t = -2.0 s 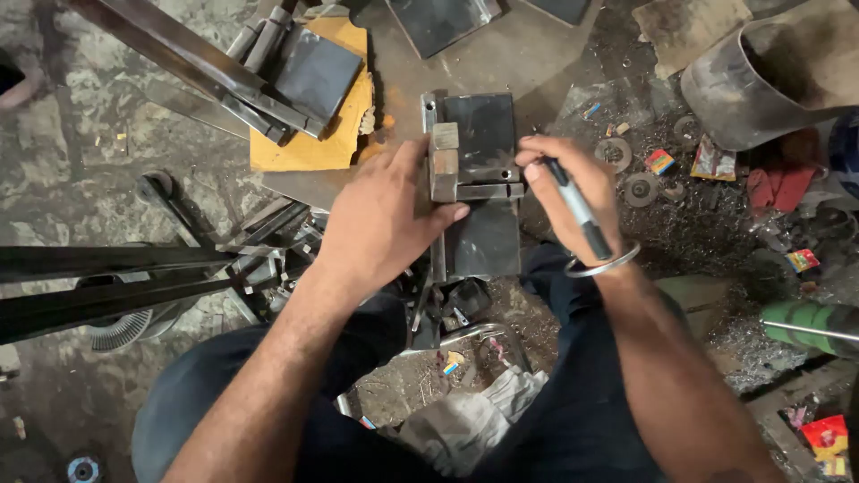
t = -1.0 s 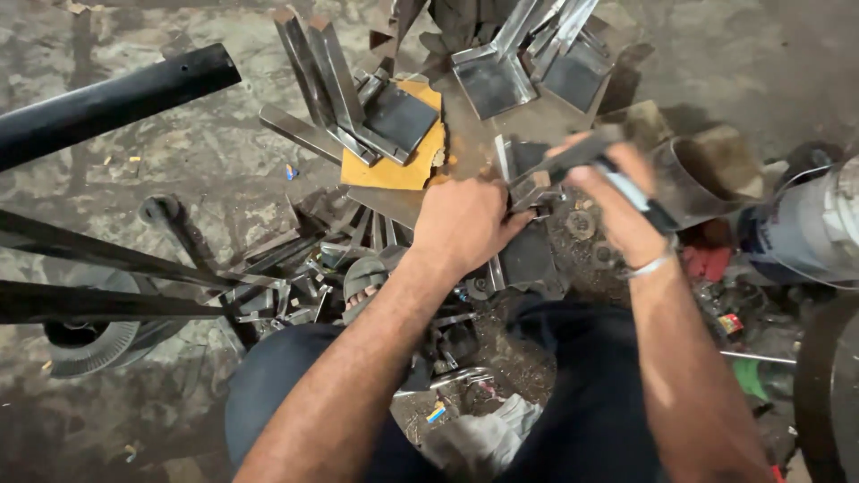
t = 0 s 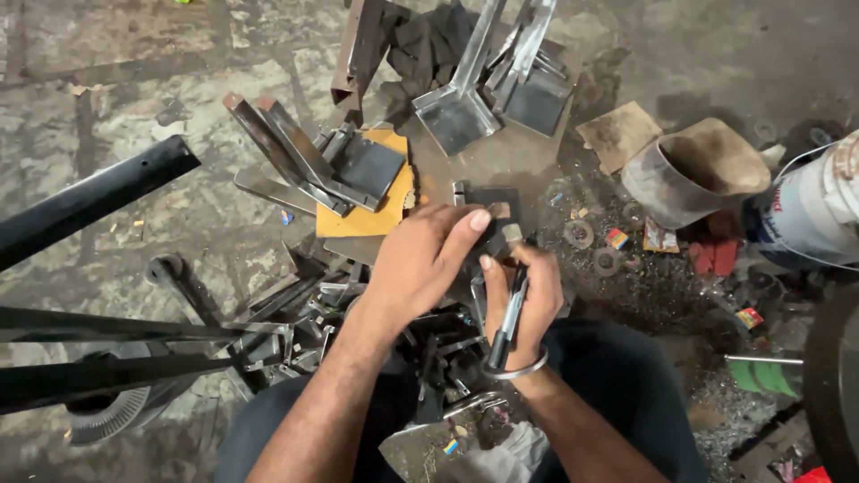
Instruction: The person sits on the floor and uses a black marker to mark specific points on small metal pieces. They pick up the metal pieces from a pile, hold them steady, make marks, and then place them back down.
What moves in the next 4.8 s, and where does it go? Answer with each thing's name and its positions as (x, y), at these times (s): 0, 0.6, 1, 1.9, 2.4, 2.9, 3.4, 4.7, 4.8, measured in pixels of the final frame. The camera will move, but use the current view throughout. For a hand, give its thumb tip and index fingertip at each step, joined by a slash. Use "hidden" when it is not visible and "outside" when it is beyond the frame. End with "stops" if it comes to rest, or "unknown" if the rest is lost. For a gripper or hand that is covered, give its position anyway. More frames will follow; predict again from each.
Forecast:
black and light blue marker: (510, 315) (547, 309) (543, 278) (550, 275) (550, 270) (544, 271) (544, 269) (588, 228) (582, 214)
left hand: (482, 220)/(478, 213) (492, 266)/(464, 220) (475, 277)/(451, 251) (491, 285)/(445, 247) (482, 266)/(447, 240) (477, 266)/(450, 241) (473, 273)/(446, 237) (476, 268)/(454, 216) (478, 268)/(455, 220)
right hand: (486, 259)/(509, 248) (503, 261)/(523, 233) (514, 264)/(520, 232) (514, 259)/(517, 229) (514, 257)/(518, 227) (511, 256)/(514, 229) (510, 254)/(514, 227) (534, 227)/(529, 212) (527, 228)/(527, 217)

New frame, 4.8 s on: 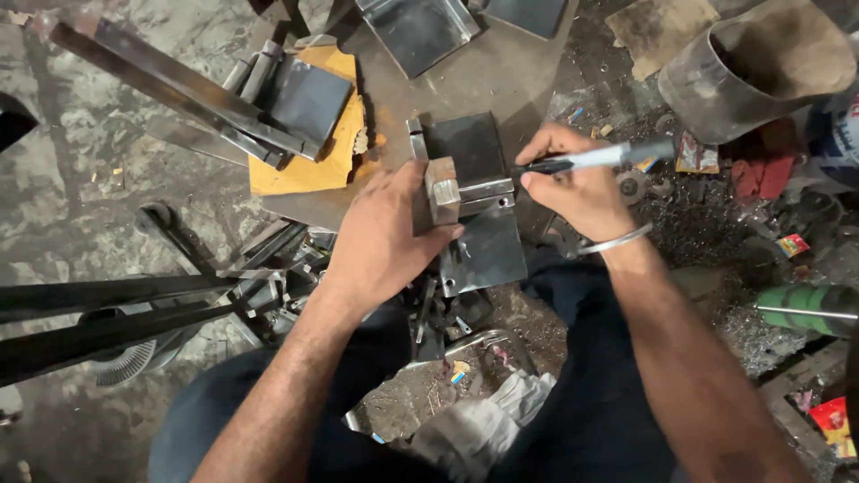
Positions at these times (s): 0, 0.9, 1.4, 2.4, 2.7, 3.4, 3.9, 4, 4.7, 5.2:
black and light blue marker: (597, 158) (580, 161) (580, 162) (581, 161) (580, 160) (581, 161) (617, 147) (611, 157) (567, 235) (565, 218)
left hand: (456, 235)/(427, 173) (460, 239)/(439, 174) (459, 240)/(440, 175) (458, 242)/(440, 173) (459, 243)/(441, 177) (459, 241)/(439, 175) (450, 241)/(420, 169) (445, 237)/(417, 166) (449, 224)/(425, 236) (461, 216)/(424, 221)
right hand: (525, 177)/(525, 162) (521, 194)/(523, 188) (519, 193)/(521, 185) (518, 192)/(522, 184) (518, 189)/(523, 179) (521, 197)/(523, 188) (570, 130)/(566, 109) (568, 138)/(567, 114) (531, 216)/(547, 174) (528, 208)/(550, 159)

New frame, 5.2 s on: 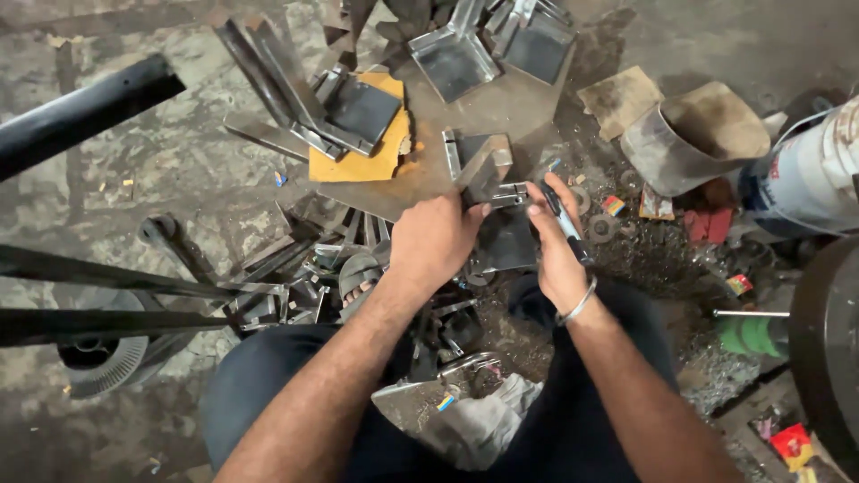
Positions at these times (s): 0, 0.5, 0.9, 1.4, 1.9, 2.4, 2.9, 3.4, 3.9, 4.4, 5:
black and light blue marker: (564, 221) (578, 232) (575, 243) (586, 232) (565, 241) (569, 242) (571, 247) (543, 260) (552, 262) (545, 263) (538, 267)
steel corner bracket with drilled holes: (503, 236) (512, 229) (525, 228) (538, 230) (534, 235) (529, 230) (511, 240) (518, 241) (518, 250) stops
steel corner bracket with square plate: (479, 160) (491, 159) (491, 159) (491, 159) (503, 161) (506, 161) (506, 161) (506, 161) (502, 163) (493, 166) (414, 123)
left hand: (489, 209)/(455, 218) (487, 205)/(457, 215) (494, 202)/(462, 213) (509, 204)/(469, 164) (541, 186)/(497, 141) (508, 184)/(462, 196) (492, 205)/(441, 206) (488, 182)/(474, 184) (551, 152)/(536, 169) (495, 132)/(451, 113) (371, 45)/(354, 53)
right hand: (535, 213)/(550, 177) (547, 219)/(553, 187) (548, 227)/(557, 195) (559, 213)/(570, 185) (538, 221)/(565, 184) (543, 218)/(564, 185) (540, 227)/(564, 190) (508, 244)/(546, 196) (524, 236)/(556, 198) (518, 240)/(549, 203) (513, 245)/(543, 204)

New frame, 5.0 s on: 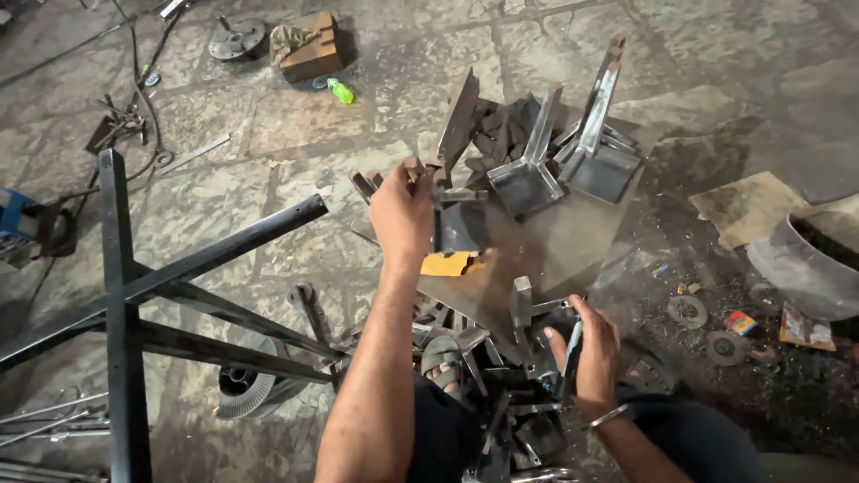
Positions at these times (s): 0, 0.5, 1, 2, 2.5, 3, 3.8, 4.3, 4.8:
black and light blue marker: (570, 356) (573, 353) (583, 349) (567, 176) (542, 153) (557, 122) (534, 204) (573, 268) (558, 311)
steel corner bracket with drilled holes: (542, 335) (543, 332) (547, 340) (532, 349) (516, 349) (504, 345) (504, 345) (504, 345) (525, 317)
steel corner bracket with square plate: (456, 221) (456, 215) (433, 216) stops
steel corner bracket with square plate: (525, 184) (525, 184) (525, 184) (525, 184) (511, 197) (518, 193) (494, 243) (504, 257) (527, 246)
left hand: (429, 171)/(420, 175) (418, 176)/(402, 185) (473, 197)/(468, 190) (522, 309)/(526, 297) (481, 250)/(489, 249) (422, 208)/(448, 228) (457, 232)/(453, 239) (472, 277)/(476, 237) (502, 307)/(480, 234)
right hand: (550, 331)/(577, 297) (551, 331)/(578, 296) (558, 327)/(585, 296) (537, 167)/(563, 139) (525, 144)/(550, 131) (535, 113)/(561, 105) (491, 219)/(480, 204) (530, 251)/(540, 215) (536, 305)/(547, 266)

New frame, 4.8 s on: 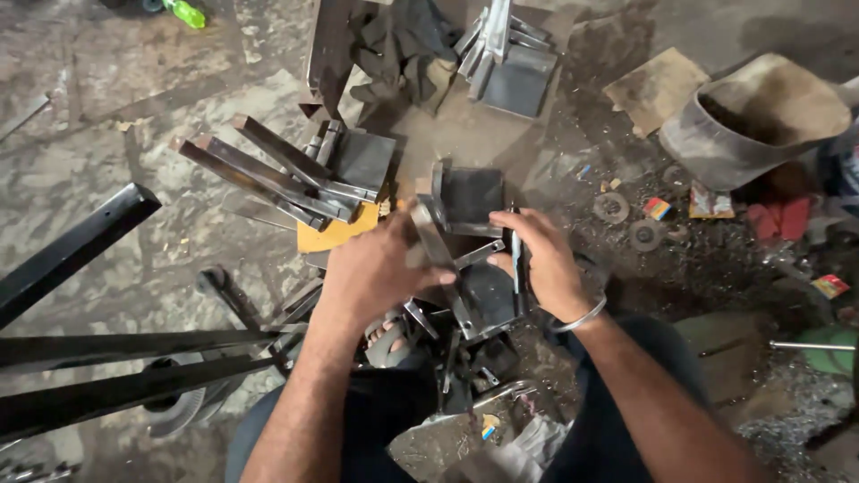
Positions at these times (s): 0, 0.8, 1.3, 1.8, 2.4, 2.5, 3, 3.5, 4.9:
black and light blue marker: (517, 266) (535, 254) hidden hidden (530, 293) (530, 295) (533, 282) (537, 280) hidden
steel corner bracket with square plate: (467, 199) (477, 201) hidden hidden (478, 213) (480, 212) (481, 210) (484, 212) (518, 194)
left hand: (454, 284)/(407, 198) (472, 258)/(442, 210) (537, 236)/(521, 244) (512, 248)/(493, 255) (472, 266)/(444, 247) (472, 265)/(441, 246) (471, 264)/(443, 251) (471, 267)/(442, 250) (516, 264)/(480, 241)
right hand: (491, 264)/(495, 217) (506, 249)/(509, 213) unknown

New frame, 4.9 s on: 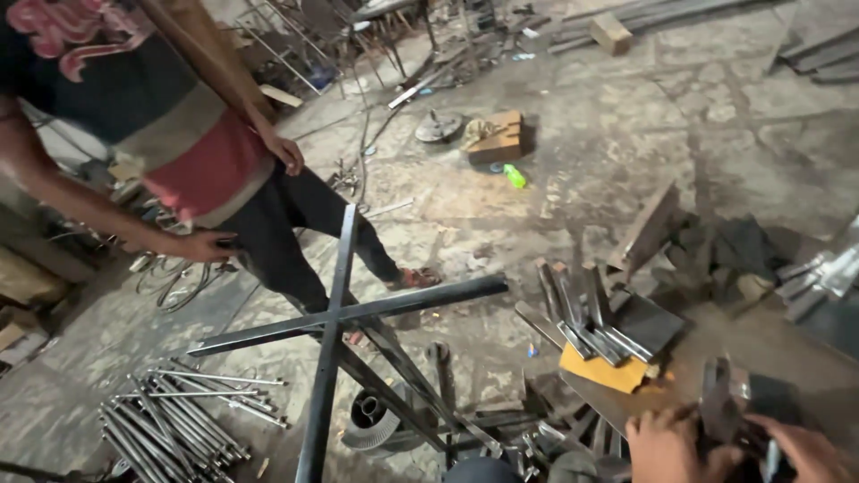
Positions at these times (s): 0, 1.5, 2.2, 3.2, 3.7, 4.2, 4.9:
black and light blue marker: hidden (715, 457) (724, 463) (740, 482) (732, 470) (841, 444) (811, 437)
steel corner bracket with drilled holes: hidden (686, 459) (695, 467) outside (700, 476) (718, 472) (719, 460)
steel corner bracket with square plate: (752, 398) (703, 381) (715, 385) (728, 402) (723, 391) (721, 387) (718, 376)
left hand: (739, 460)/(697, 417) (683, 434)/(665, 397) (692, 441)/(673, 405) (694, 461)/(685, 405) (693, 448)/(692, 397) (690, 441)/(672, 400) (685, 431)/(686, 393)
right hand: (763, 457)/(750, 412) (697, 434)/(705, 401) (709, 436)/(716, 406) (718, 460)/(730, 423) (712, 447)/(724, 411) (762, 426)/(759, 412) (747, 434)/(754, 432)

